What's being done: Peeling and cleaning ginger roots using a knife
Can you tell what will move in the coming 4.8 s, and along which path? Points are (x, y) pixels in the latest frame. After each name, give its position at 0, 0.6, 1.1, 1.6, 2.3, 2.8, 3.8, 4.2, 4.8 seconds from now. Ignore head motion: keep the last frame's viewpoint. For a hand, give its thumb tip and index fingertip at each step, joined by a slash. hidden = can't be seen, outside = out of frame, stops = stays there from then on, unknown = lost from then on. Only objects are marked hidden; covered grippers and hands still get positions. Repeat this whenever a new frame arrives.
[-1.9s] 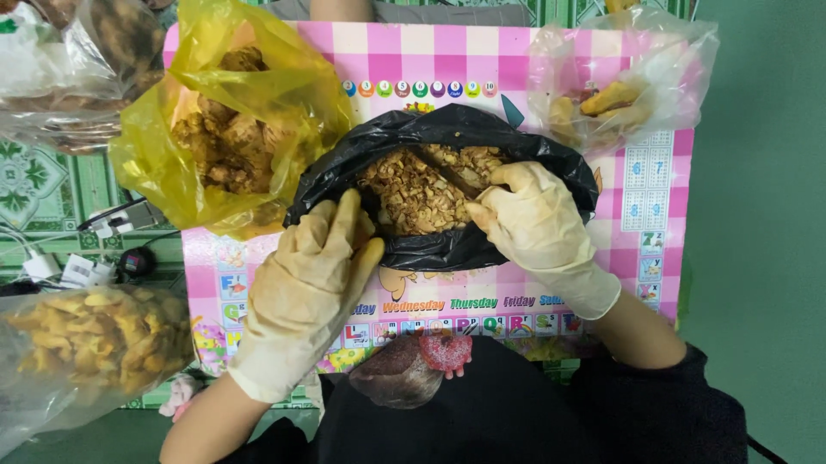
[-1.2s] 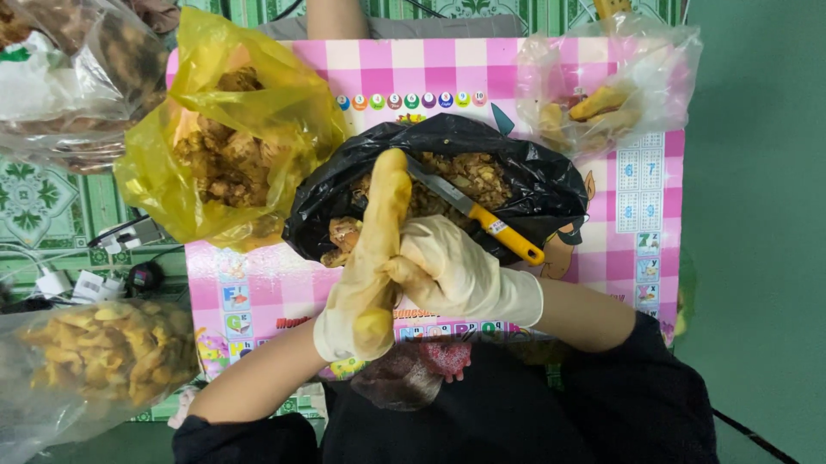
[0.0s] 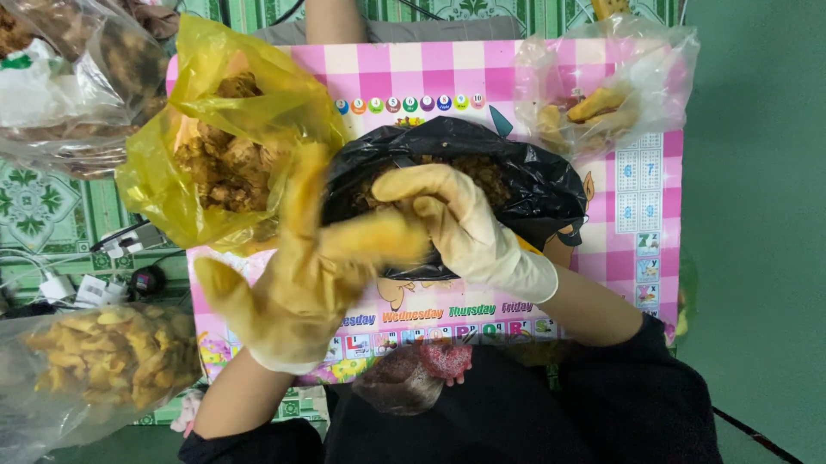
left hand: (256, 300)/(309, 156) (256, 262)/(412, 261) (214, 276)/(339, 273) (232, 277)/(375, 201) (351, 376)/(358, 211) (372, 275)/(382, 171) (404, 297)/(348, 170) (395, 306)/(341, 174) (358, 321)/(331, 174)
right hand: (420, 209)/(395, 198) (369, 255)/(383, 252) (374, 288)/(356, 256) (391, 289)/(394, 284) (363, 286)/(366, 288) (385, 286)/(366, 253) (370, 312)/(383, 301) (377, 317)/(372, 288) (367, 327)/(385, 317)

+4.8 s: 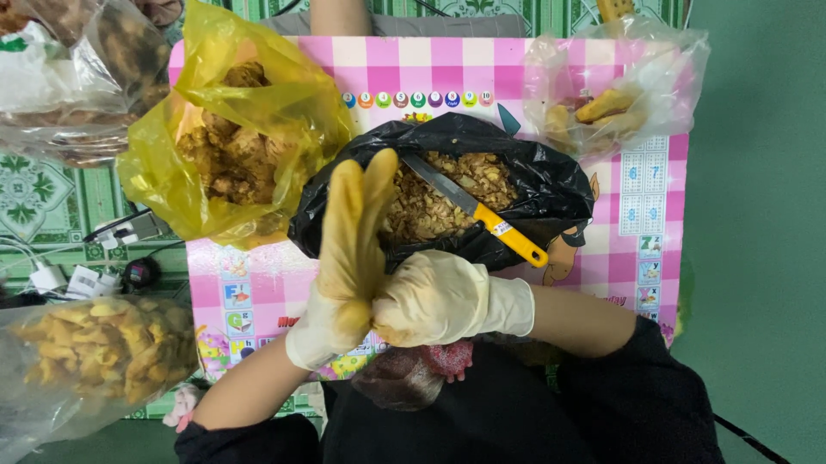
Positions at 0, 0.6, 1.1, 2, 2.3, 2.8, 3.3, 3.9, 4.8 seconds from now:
left hand: (369, 313)/(343, 168) (366, 218)/(274, 185) (366, 220)/(279, 200) (361, 211)/(282, 223) (357, 212)/(268, 214) (394, 195)/(312, 189) (408, 240)/(330, 161) (246, 240)/(235, 109) (338, 258)/(398, 118)
right hand: (373, 322)/(392, 312) (370, 317)/(396, 305) (373, 298)/(397, 297) (379, 284)/(403, 288) (380, 283)/(407, 292) (377, 299)/(397, 309) (367, 337)/(389, 334) (370, 310)/(398, 295) (368, 327)/(361, 330)

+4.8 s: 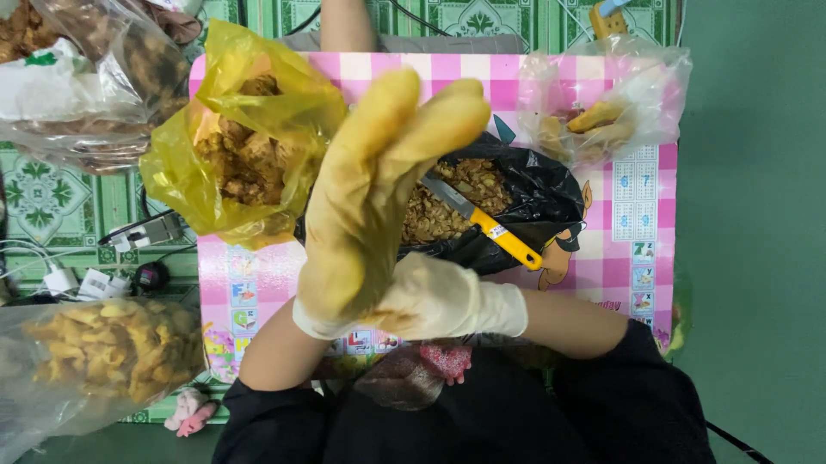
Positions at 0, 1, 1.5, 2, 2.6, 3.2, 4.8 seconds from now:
left hand: (356, 213)/(409, 93) (452, 255)/(466, 247) (431, 304)/(442, 294) (431, 295)/(439, 296) (432, 292)/(434, 290) (429, 289)/(440, 275) (430, 284)/(440, 272)
right hand: (372, 313)/(366, 313) (527, 225)/(409, 206) (497, 243)/(396, 272) (498, 252)/(404, 295) (495, 243)/(404, 286) (486, 236)/(405, 282) (493, 196)/(449, 216)

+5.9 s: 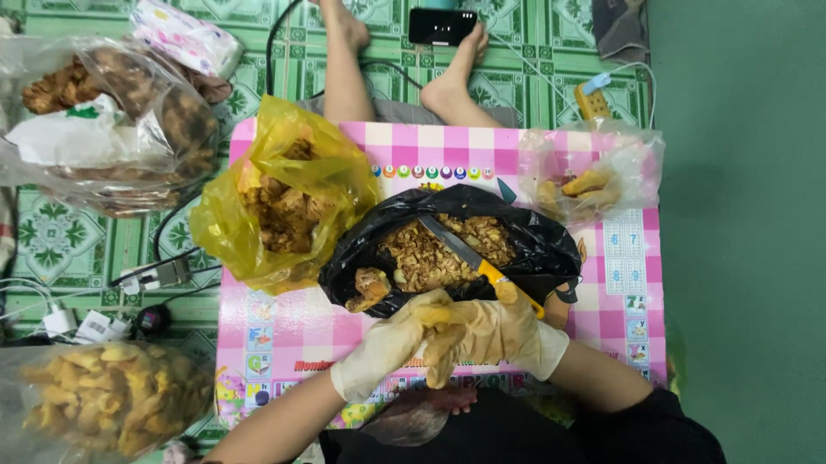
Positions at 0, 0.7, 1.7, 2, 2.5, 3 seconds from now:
left hand: (425, 300)/(437, 328) (502, 343)/(505, 348) (565, 419)/(568, 413) (575, 379)/(580, 366) (582, 372)/(579, 371) (563, 413)/(551, 418)
right hand: (518, 280)/(441, 306) (537, 388)/(531, 290) (745, 331)/(735, 193) outside/(785, 233) (788, 320)/(765, 222) (778, 351)/(751, 269)

